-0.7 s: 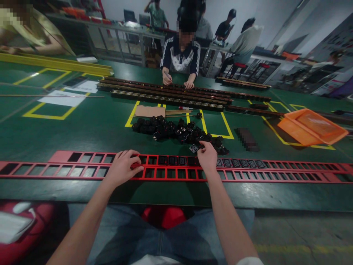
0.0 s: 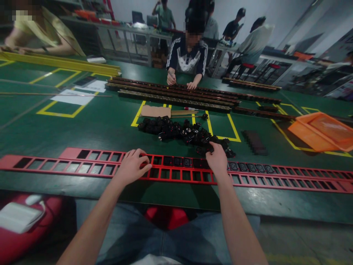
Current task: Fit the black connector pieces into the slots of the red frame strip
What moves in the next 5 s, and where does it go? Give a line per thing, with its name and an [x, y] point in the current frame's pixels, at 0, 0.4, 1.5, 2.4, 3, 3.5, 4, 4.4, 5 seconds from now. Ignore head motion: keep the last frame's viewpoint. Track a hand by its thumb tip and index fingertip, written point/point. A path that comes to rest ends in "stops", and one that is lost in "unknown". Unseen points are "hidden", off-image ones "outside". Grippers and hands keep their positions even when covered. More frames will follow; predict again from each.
black square connector piece: [210, 148] [210, 149] [186, 142] [168, 147] [171, 146] [170, 154] [166, 159] stops
left hand: [151, 164]/[147, 165] [153, 160]/[151, 163] [161, 161]/[159, 164] [161, 161]/[158, 162] [160, 161]/[157, 162] [160, 161]/[162, 151] [160, 165]/[163, 155] [161, 164]/[163, 156] [161, 164]/[164, 154]
right hand: [209, 152]/[208, 142] [209, 151]/[207, 144] [186, 144]/[184, 140] [168, 151]/[168, 143] [166, 152]/[171, 141] [168, 161]/[170, 149] [163, 166]/[165, 156] stops

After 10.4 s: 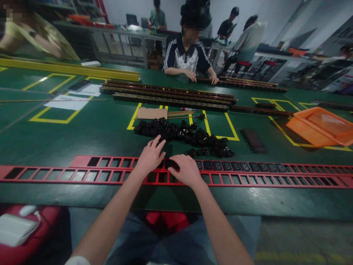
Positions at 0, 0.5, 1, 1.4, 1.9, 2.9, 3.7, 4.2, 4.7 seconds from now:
black square connector piece: hidden [160, 150] [156, 157] [162, 156] [158, 155] [165, 155] [163, 161] stops
left hand: [164, 152]/[166, 139] [162, 152]/[162, 145] [160, 163]/[157, 148] [168, 163]/[161, 152] [165, 160]/[162, 150] [162, 159]/[167, 147] [163, 168]/[165, 158] [164, 167]/[164, 160] [161, 167]/[162, 160]

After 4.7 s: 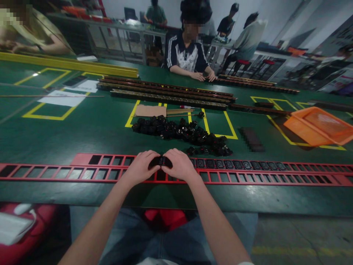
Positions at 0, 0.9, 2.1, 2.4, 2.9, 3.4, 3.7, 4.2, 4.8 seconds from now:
right hand: [163, 165]/[164, 159] [164, 166]/[163, 159] [163, 164]/[161, 158] [163, 165]/[163, 158] [163, 165]/[163, 159] [163, 166]/[164, 159] [163, 166]/[164, 159] [162, 165]/[163, 158] [168, 143]/[168, 133]

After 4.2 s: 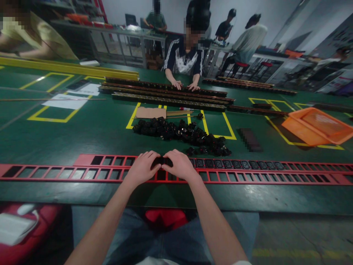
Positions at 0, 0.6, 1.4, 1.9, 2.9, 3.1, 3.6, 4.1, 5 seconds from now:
red slotted frame strip: [204, 163] [204, 163] [204, 163] [204, 163] [211, 164] [217, 165] stops
black square connector piece: hidden hidden [169, 145] [168, 144] [174, 146] [180, 146] [183, 146] [177, 152] [175, 153]
right hand: [163, 166]/[164, 159] [168, 144]/[168, 134] [169, 148]/[168, 139] [170, 147]/[167, 142] [174, 149]/[174, 143] [181, 149]/[179, 144] [181, 149]/[180, 140] [176, 156]/[172, 147] [174, 157]/[172, 146]

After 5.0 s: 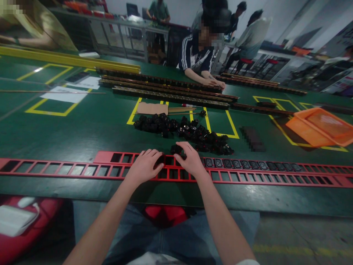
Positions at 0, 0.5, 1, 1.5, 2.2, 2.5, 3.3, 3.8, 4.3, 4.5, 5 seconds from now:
black square connector piece: [177, 150] [174, 152] [171, 155] [171, 156] [169, 159] stops
right hand: [176, 154]/[174, 143] [174, 156]/[172, 146] [173, 160]/[170, 150] [173, 160]/[169, 150] [172, 163]/[168, 154] [171, 164]/[167, 155] [170, 166]/[167, 156] [170, 165]/[168, 158] stops

